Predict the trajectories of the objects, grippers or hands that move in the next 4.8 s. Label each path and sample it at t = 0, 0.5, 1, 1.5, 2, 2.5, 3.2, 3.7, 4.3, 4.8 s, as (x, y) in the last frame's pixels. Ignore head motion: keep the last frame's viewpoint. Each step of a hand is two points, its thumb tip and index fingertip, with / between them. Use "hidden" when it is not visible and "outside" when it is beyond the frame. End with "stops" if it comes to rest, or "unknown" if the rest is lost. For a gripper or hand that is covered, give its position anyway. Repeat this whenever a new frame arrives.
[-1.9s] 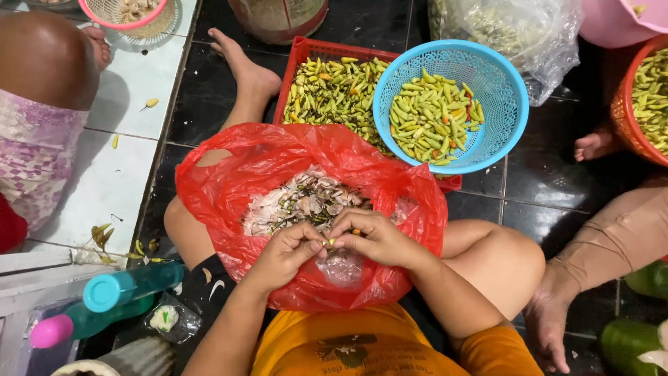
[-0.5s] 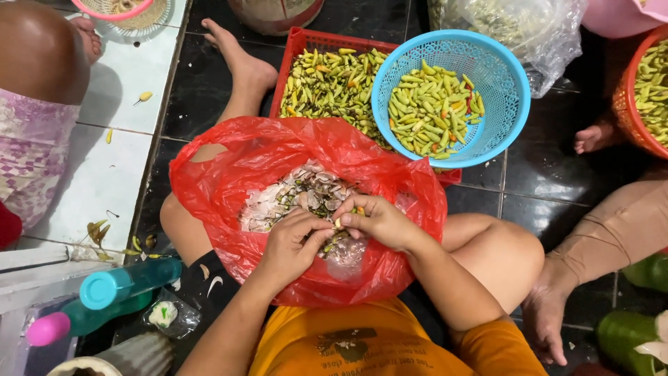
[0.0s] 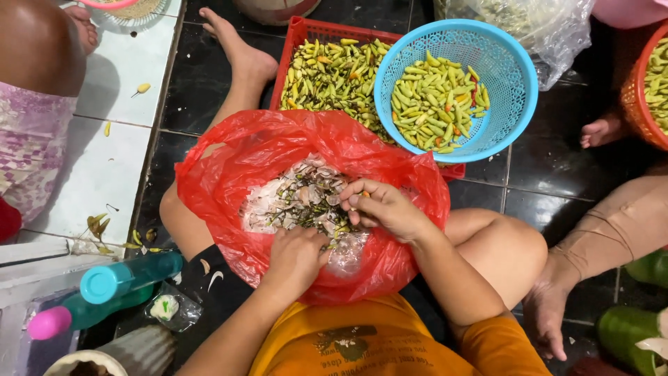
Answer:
small bunch of destemmed chilies: (363, 195) (359, 212) (357, 214) (366, 203) (378, 193) (378, 191) (363, 202) (360, 205) (364, 201) (374, 189)
left hand: (333, 253)/(324, 249) (332, 234)/(329, 227) (329, 226)/(329, 226) (327, 226)/(323, 219) (347, 226)/(343, 227) (338, 227)/(337, 222) (335, 215)/(333, 206) (338, 215)/(335, 207) (330, 217)/(333, 207) (335, 233)/(327, 231)
right hand: (353, 197)/(344, 193) (343, 223)/(338, 214) (341, 224)/(335, 214) (363, 191)/(358, 186) (381, 178)/(372, 176) (364, 195)/(358, 187) (344, 210)/(344, 198) (341, 213)/(341, 204) (361, 188)/(359, 186) (361, 190)/(357, 187)

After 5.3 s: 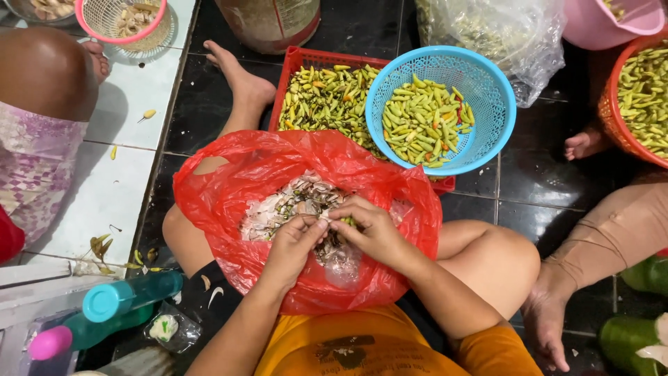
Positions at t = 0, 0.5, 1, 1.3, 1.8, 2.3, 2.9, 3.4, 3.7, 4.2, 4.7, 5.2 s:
small bunch of destemmed chilies: (350, 221) (355, 211) (354, 220) (352, 219) (372, 210) (370, 202) (358, 221) (365, 214) (374, 212) (389, 209) (425, 131) hidden
left hand: (323, 223)/(324, 225) (316, 218)/(322, 217) (318, 216)/(323, 224) (327, 225)/(330, 234) (339, 240)/(337, 239) (329, 231)/(325, 225) (324, 226)/(329, 228) (327, 241)/(336, 221) (340, 279)/(337, 276) (326, 268)/(321, 264) (301, 168)/(290, 123) (303, 218)/(299, 208)
right hand: (333, 227)/(329, 215) (341, 219)/(336, 195) (337, 225)/(330, 218) (342, 223)/(334, 217) (362, 219)/(359, 206) (355, 207)/(353, 203) (339, 230)/(337, 222) (354, 217)/(344, 210) (370, 255)/(368, 261) (393, 211)/(378, 210) (421, 135)/(416, 116) (290, 144)/(279, 114)

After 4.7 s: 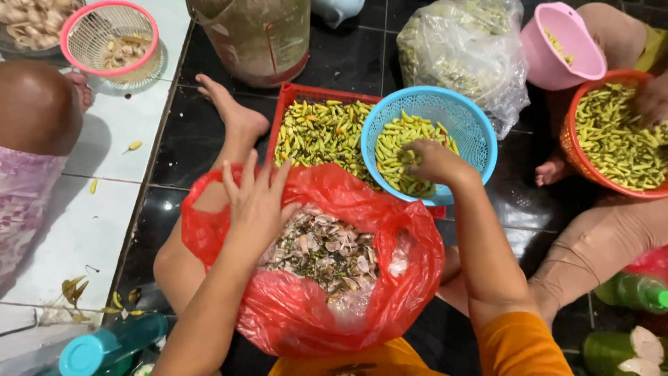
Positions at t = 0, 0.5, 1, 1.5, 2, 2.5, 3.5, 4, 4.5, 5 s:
blue plastic colander: (429, 145) (429, 145) (429, 145) (429, 145) (467, 159) (504, 201) (484, 189) stops
red plastic bag: (313, 256) (314, 264) (317, 267) (325, 271) (318, 268) (316, 267) (303, 256) stops
handful of green chilies with stems: hidden hidden hidden hidden hidden hidden hidden hidden (416, 146) (419, 129)
left hand: (300, 205)/(290, 161) (302, 254)/(297, 243) (303, 255)/(297, 244) (305, 258)/(301, 247) (305, 255)/(298, 244) (304, 253)/(299, 243) (128, 206)/(126, 197) (146, 203)/(144, 194) (157, 199)/(156, 190) (156, 198)/(155, 190)
right hand: (411, 169)/(404, 151) (282, 178)/(270, 147) (294, 193)/(283, 172) (377, 128)/(373, 116) (525, 174)/(536, 157) (540, 232)/(545, 226) (383, 136)/(403, 120) (393, 188)/(384, 142) (393, 178)/(391, 136) (408, 143)/(407, 126)

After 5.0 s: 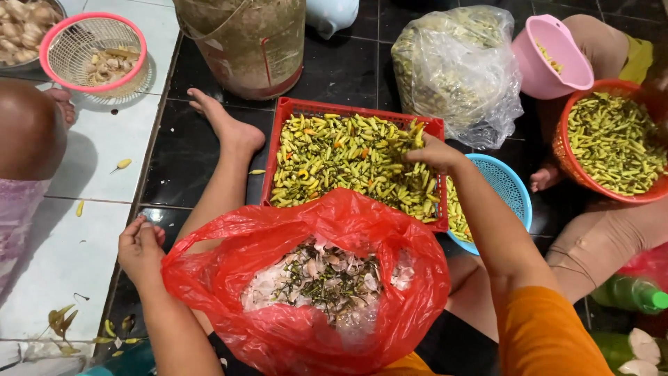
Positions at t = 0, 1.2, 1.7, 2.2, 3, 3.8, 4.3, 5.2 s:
blue plastic colander: (488, 202) (488, 202) (488, 202) (488, 202) (488, 202) (488, 202) (488, 202) (508, 184)
red plastic bag: (311, 282) (311, 282) (311, 282) (311, 282) (305, 280) (310, 267) (311, 267) (312, 274)
handful of green chilies with stems: (415, 141) (324, 271) (327, 277) (327, 277) (327, 277) hidden hidden hidden
handful of green chilies with stems: hidden hidden (382, 145) (369, 167) (392, 142) (325, 267) (343, 279) hidden
left hand: (145, 227)/(144, 217) (147, 226)/(143, 226) (158, 221)/(166, 221) (164, 218)/(168, 216) (344, 365)/(337, 326) (310, 293)/(314, 285) (327, 242)/(333, 213) (314, 271)/(310, 265)
right hand: (410, 159)/(406, 140) (349, 278)/(330, 267) (356, 156)/(373, 128) (348, 198)/(350, 159) (392, 154)/(391, 145) (343, 323)/(311, 279) (378, 290)/(373, 279) (537, 222)/(538, 219)

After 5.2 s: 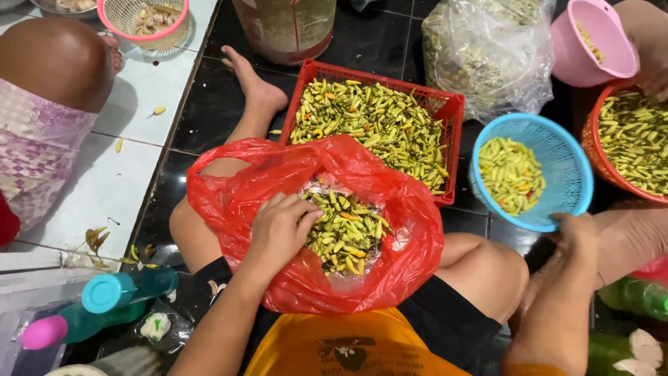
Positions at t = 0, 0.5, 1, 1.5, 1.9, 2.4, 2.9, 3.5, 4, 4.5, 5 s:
blue plastic colander: (531, 172) (424, 114) stops
small bunch of destemmed chilies: hidden hidden hidden hidden hidden (354, 214) (369, 223) (367, 210) (368, 215) (375, 215) (369, 206)
left hand: (317, 215)/(313, 210) (331, 199)/(327, 198) (338, 199)/(331, 206) (307, 193)/(301, 184) (313, 224)/(308, 217) (342, 221)/(344, 225) (326, 223)/(328, 208) (334, 212)/(344, 205) (348, 226)/(347, 224) (324, 177)/(318, 173) (352, 210)/(347, 204)
right hand: (558, 214)/(560, 211) (460, 148)/(474, 139) (348, 213)/(349, 197) (365, 217)/(359, 202) (369, 217)/(349, 205) (352, 224)/(350, 211) (375, 224)/(364, 219) (362, 215)/(352, 204) (360, 219)/(353, 209) (372, 199)/(364, 196) (354, 213)/(351, 198)

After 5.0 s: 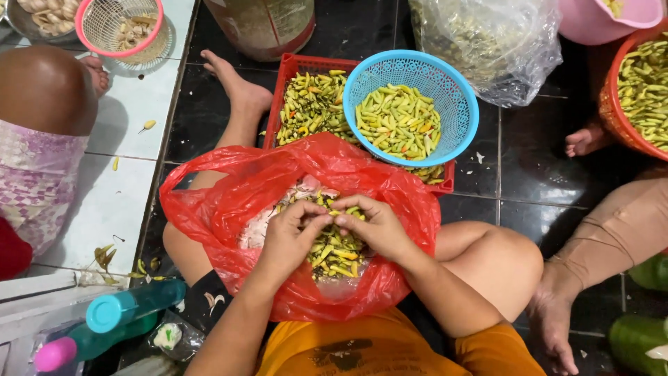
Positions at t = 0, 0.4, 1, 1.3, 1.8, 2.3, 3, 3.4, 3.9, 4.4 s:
small bunch of destemmed chilies: (353, 213) (349, 219) (366, 213) (362, 215) (356, 218) (365, 215) (363, 213) (379, 211) (384, 195) (360, 219)
left hand: (330, 220)/(326, 214) (327, 221)/(330, 225) (324, 212)/(314, 204) (322, 209)/(315, 200) (328, 218)/(330, 209) (327, 224)/(333, 212) (330, 219)/(329, 216) (327, 220)/(331, 205) (338, 216)/(334, 204) (331, 213)/(328, 207)
right hand: (337, 221)/(334, 206) (343, 218)/(337, 214) (351, 214)/(352, 208) (338, 220)/(330, 213) (352, 201)/(343, 195) (361, 193)/(355, 200) (342, 220)/(340, 210) (375, 188)/(369, 190) (373, 196)/(375, 191) (338, 232)/(338, 210)

